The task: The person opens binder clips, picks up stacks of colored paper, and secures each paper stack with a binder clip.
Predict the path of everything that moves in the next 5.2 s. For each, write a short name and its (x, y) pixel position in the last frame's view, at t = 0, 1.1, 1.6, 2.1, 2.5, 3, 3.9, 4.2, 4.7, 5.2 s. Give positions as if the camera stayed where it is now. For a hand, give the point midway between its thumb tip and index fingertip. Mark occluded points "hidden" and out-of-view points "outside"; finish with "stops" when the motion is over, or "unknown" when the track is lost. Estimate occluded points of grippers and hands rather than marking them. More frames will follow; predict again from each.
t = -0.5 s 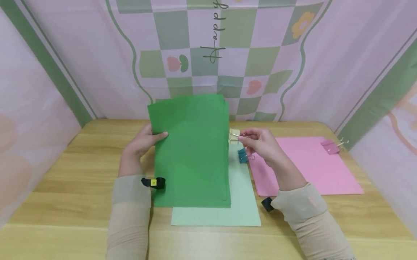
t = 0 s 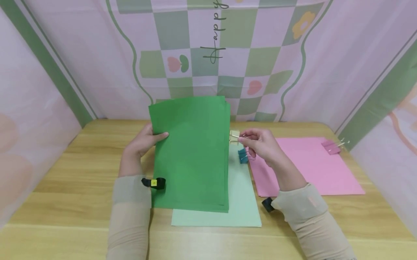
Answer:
dark green paper stack: (192, 154) (194, 156) (194, 156) (191, 156) (188, 154) (178, 158) (143, 160) (138, 162) (137, 165) (136, 167)
pale yellow binder clip: (235, 137) (231, 140) (229, 140) (227, 141) (225, 140) (214, 145) (179, 144) (173, 145) (169, 145) (170, 145)
left hand: (177, 127) (181, 127) (181, 127) (178, 127) (176, 125) (166, 128) (132, 132) (128, 137) (127, 142) (124, 136)
right hand: (247, 139) (244, 140) (242, 138) (242, 139) (240, 141) (241, 142) (273, 140) (282, 143) (285, 151) (288, 159)

